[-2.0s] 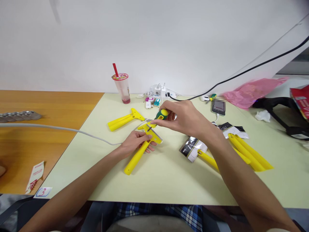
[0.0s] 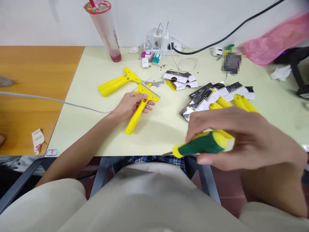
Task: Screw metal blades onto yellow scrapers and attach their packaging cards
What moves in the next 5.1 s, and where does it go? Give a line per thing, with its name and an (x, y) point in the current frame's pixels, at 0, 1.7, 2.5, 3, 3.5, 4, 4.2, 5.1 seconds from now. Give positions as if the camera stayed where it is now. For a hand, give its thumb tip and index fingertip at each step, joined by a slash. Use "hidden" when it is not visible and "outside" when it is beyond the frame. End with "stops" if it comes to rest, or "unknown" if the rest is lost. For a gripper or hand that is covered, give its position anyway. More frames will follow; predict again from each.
yellow scraper with metal blade: (140, 108) (145, 119) (144, 120) (144, 119) (143, 119) (142, 112) (142, 112) (127, 94)
green and yellow screwdriver: (197, 146) hidden (169, 97) (155, 89) (154, 87) outside (179, 30) (157, 76)
left hand: (149, 95)/(151, 100) (157, 108)/(158, 114) (158, 106)/(159, 112) (156, 104)/(158, 111) (156, 104)/(158, 112) (153, 98)/(153, 106) (151, 96)/(151, 104) (143, 73)/(140, 79)

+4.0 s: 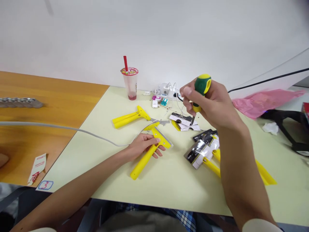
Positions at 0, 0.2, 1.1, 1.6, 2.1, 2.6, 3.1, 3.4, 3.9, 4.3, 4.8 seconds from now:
yellow scraper with metal blade: (151, 151) (150, 150) (143, 136) (167, 120) (162, 110) (143, 127) (137, 127) (137, 127) (137, 127) (137, 128) (145, 138)
green and yellow screwdriver: (200, 94) (190, 104) (169, 125) (188, 116) (208, 104) (193, 101) (162, 119) (160, 122) (160, 122) (162, 121) (187, 110)
left hand: (162, 139)/(161, 145) (160, 137)/(160, 143) (160, 124)/(155, 124) (172, 123)/(181, 107) (166, 117)/(162, 111) (151, 117)/(142, 116) (143, 117)/(137, 116) (143, 117)/(136, 116) (143, 117)/(136, 116) (144, 118)/(137, 117) (155, 129)/(148, 126)
right hand: (182, 92)/(189, 98) (173, 111)/(177, 111) (173, 121)/(157, 127) (192, 111)/(178, 115) (194, 106)/(189, 103) (185, 97)/(187, 99) (162, 123)/(160, 116) (160, 124)/(159, 117) (160, 124)/(159, 118) (162, 122)/(161, 116) (186, 114)/(185, 102)

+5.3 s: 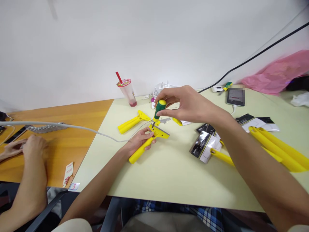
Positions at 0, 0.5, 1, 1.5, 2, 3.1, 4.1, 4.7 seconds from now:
green and yellow screwdriver: (159, 111) (158, 112) (158, 113) (157, 115) (151, 117) (145, 116) (145, 121) (142, 125)
right hand: (156, 115)/(157, 107) (157, 116)/(156, 109) (156, 118)/(155, 110) (156, 119)/(154, 111) (147, 123)/(145, 119) (148, 121)/(131, 111) (146, 124)/(132, 119) (148, 126)/(132, 121)

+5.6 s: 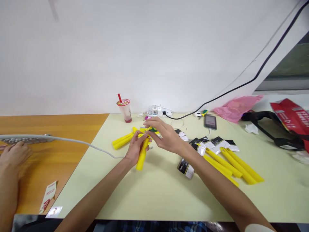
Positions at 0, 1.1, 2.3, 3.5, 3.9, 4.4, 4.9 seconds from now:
yellow scraper with metal blade: (144, 147) (156, 109) (151, 103) (143, 104) (141, 111) (138, 110) (140, 107)
green and yellow screwdriver: (152, 130) (179, 93) hidden (205, 128) (156, 140) (146, 144) (144, 147)
left hand: (149, 133)/(143, 134) (160, 100)/(152, 104) (147, 92)/(147, 95) (148, 105)/(148, 105) (141, 113)/(142, 113) (141, 112)/(138, 111) (142, 109)/(140, 108)
right hand: (149, 131)/(144, 126) (174, 96)/(182, 87) unknown

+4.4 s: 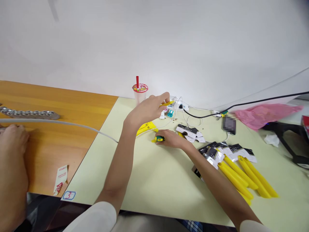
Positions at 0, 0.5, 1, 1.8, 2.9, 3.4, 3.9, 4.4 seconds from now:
yellow scraper with metal blade: (167, 104) (172, 101) (179, 97) (188, 104) (203, 117) (203, 118) (193, 122) (184, 143)
green and yellow screwdriver: (159, 139) (157, 142) (156, 140) (177, 128) (241, 120) (245, 117) (271, 107) outside
left hand: (170, 107)/(166, 106) (174, 104)/(171, 103) (192, 91)/(177, 78) (202, 92)/(186, 88) (225, 105)/(204, 102) (232, 106)/(206, 103) (205, 106)/(194, 107) (192, 131)/(184, 130)
right hand: (157, 144)/(156, 141) (160, 145)/(158, 144) (155, 145)/(155, 142) (176, 131)/(175, 130) (233, 116)/(230, 109) (230, 110)/(229, 109) (255, 97)/(249, 99) outside

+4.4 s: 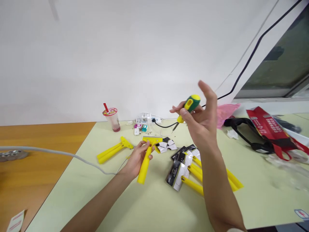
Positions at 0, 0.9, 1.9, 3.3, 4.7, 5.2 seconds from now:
yellow scraper with metal blade: (147, 155) (142, 165) (142, 165) (142, 167) (141, 163) (142, 163)
green and yellow screwdriver: (187, 109) (151, 137) (148, 139) (142, 145) hidden (154, 143)
left hand: (151, 142)/(147, 143) (146, 154)/(143, 154) (146, 154)/(143, 155) (146, 154)/(142, 154) (144, 154)/(139, 154) (145, 154)/(140, 154)
right hand: (181, 110)/(186, 90) (147, 139)/(147, 135) (145, 141)/(140, 135) (141, 148)/(132, 146) unknown

